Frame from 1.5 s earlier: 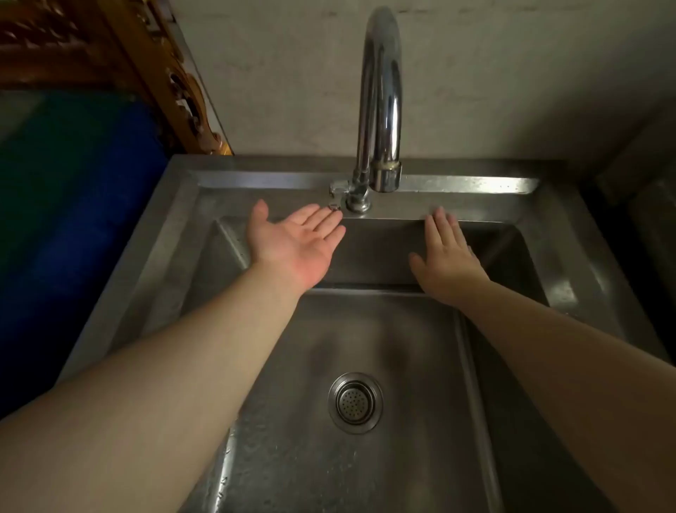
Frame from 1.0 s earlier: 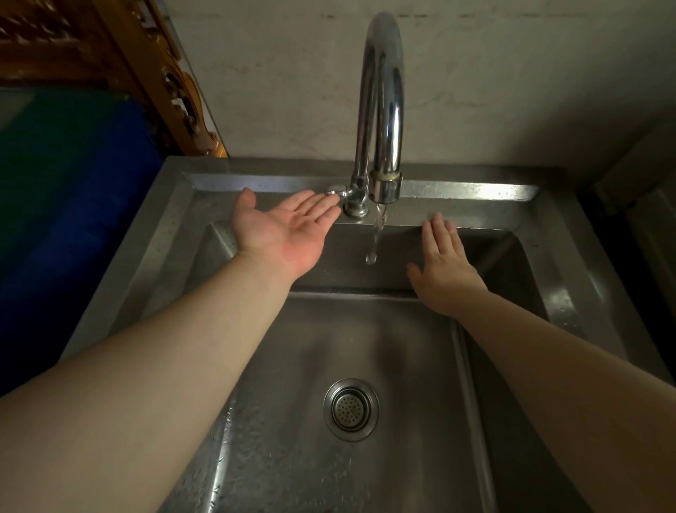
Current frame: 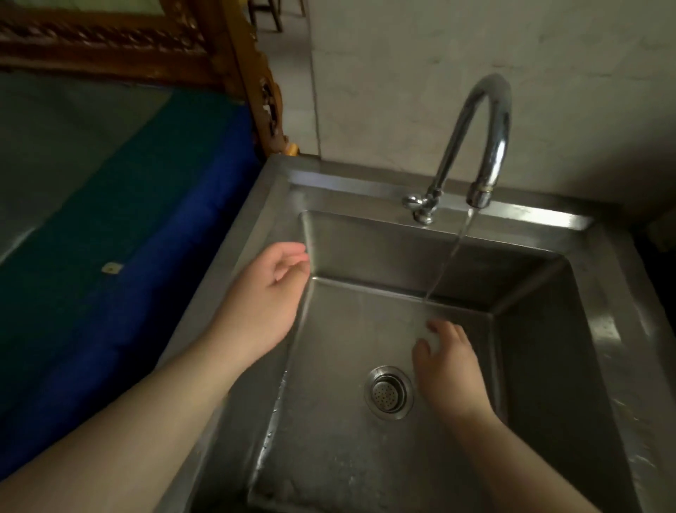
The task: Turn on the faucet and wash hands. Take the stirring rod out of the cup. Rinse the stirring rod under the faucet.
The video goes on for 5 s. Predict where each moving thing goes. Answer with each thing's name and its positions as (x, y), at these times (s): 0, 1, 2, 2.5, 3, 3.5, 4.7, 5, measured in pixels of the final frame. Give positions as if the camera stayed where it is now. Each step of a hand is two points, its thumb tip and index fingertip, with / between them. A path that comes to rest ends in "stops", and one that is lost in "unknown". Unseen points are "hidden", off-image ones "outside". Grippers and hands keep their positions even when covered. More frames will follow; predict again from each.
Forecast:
twisted metal stirring rod: hidden outside outside outside outside (47, 347) (487, 315) (464, 313)
left hand: (304, 261)/(312, 247) outside outside outside outside outside (459, 241)/(464, 248) (452, 230)/(457, 233)
right hand: (421, 343)/(427, 322) outside outside outside outside (144, 300)/(117, 324) (503, 310)/(491, 319) (452, 243)/(436, 254)

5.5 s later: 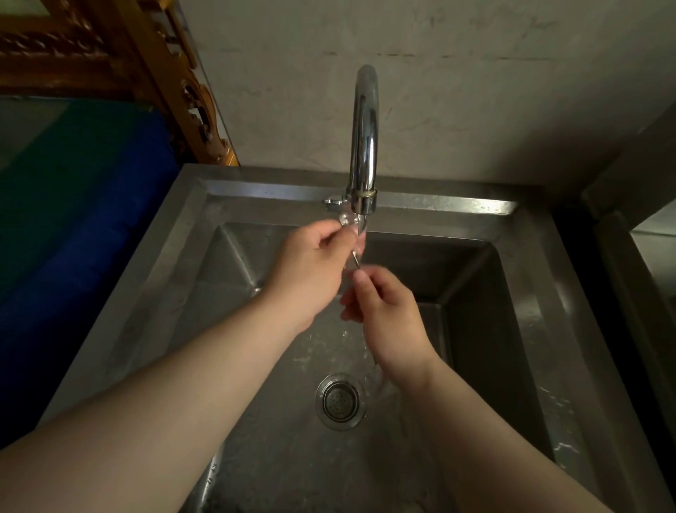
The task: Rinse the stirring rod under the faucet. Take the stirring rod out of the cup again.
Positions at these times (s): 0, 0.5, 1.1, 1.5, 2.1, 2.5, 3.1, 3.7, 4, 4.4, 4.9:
twisted metal stirring rod: (363, 291) (348, 257) (357, 285) (367, 288) (377, 340) (368, 355) (386, 401) (390, 405) (386, 407) hidden hidden
left hand: (352, 224)/(366, 237) (320, 208)/(324, 207) (359, 309)/(363, 308) (365, 311)/(367, 313) (370, 293)/(364, 281) (324, 301)/(308, 278) (237, 323)/(228, 294) (236, 326)/(228, 296) (228, 322)/(225, 290) outside outside
right hand: (357, 273)/(341, 281) (393, 305)/(382, 310) (352, 238)/(349, 246) (355, 238)/(351, 238) (388, 391)/(381, 390) (375, 359)/(367, 371) (389, 406)/(383, 402) (396, 405)/(394, 408) (379, 418)/(376, 432) (154, 433)/(140, 449) outside

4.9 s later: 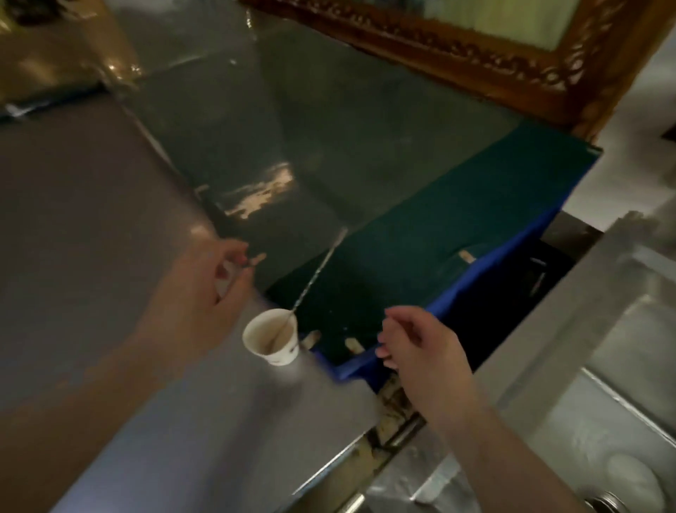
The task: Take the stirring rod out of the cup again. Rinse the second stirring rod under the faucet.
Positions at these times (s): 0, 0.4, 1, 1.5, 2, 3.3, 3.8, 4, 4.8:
twisted metal stirring rod: (307, 289) (300, 285) (323, 294) (392, 309) outside outside outside outside outside
left hand: (244, 271)/(245, 252) (283, 359)/(270, 317) (283, 361)/(273, 316) (282, 311)/(279, 287) (647, 368)/(653, 373) outside outside outside outside
right hand: (386, 323)/(380, 316) (325, 246)/(315, 258) (373, 265)/(355, 273) (466, 299)/(442, 298) outside outside outside outside outside

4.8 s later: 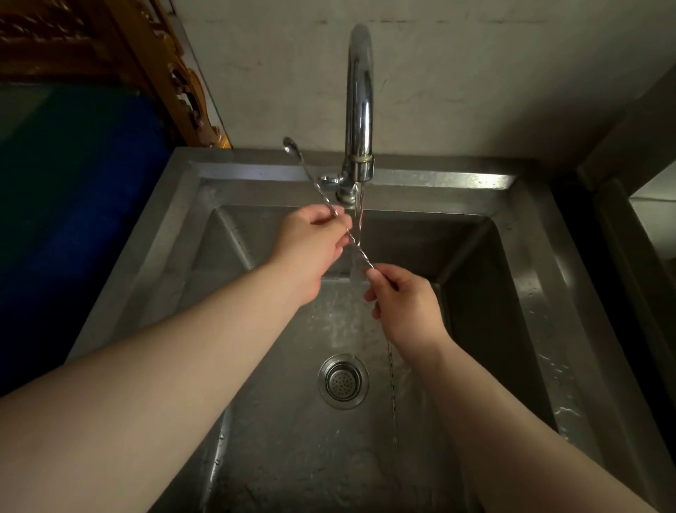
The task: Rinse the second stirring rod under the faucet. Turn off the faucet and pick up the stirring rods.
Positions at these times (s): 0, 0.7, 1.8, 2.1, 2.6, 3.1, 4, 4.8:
twisted metal stirring rod: (345, 230) (369, 270) (362, 354) (364, 395) (370, 383) (370, 383) (353, 388) (353, 388)
left hand: (348, 217)/(350, 210) (374, 275)/(376, 275) (260, 295)/(251, 261) (220, 321)/(215, 291) (223, 321)/(216, 295) stops
right hand: (372, 269)/(362, 282) (354, 224)/(351, 230) (364, 379)/(358, 391) (374, 409)/(368, 411) (370, 413)/(367, 416) (368, 409)/(370, 414) (300, 213)/(309, 167) (304, 241)/(305, 213)

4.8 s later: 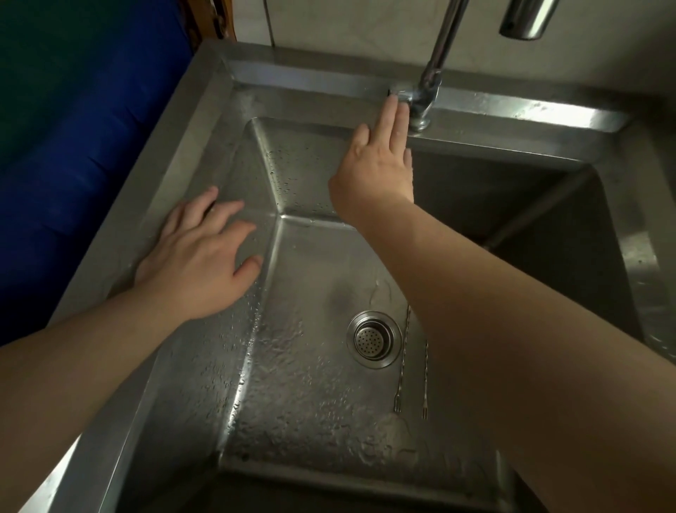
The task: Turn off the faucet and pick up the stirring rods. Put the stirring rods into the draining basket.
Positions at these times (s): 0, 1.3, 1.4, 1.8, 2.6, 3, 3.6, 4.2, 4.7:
twisted metal stirring rod: (427, 358) (429, 351) (428, 352) (426, 352) outside hidden hidden outside outside
twisted metal stirring rod: (404, 349) (407, 346) (405, 346) (392, 353) (466, 310) hidden hidden outside outside
left hand: (257, 256)/(249, 226) (405, 360)/(395, 362) (399, 359)/(393, 359) (386, 373)/(379, 369) (395, 329)/(392, 358) unknown
right hand: (361, 168)/(365, 134) (425, 361)/(427, 365) (428, 368)/(427, 370) (423, 371)/(423, 374) (650, 393)/(652, 417) unknown

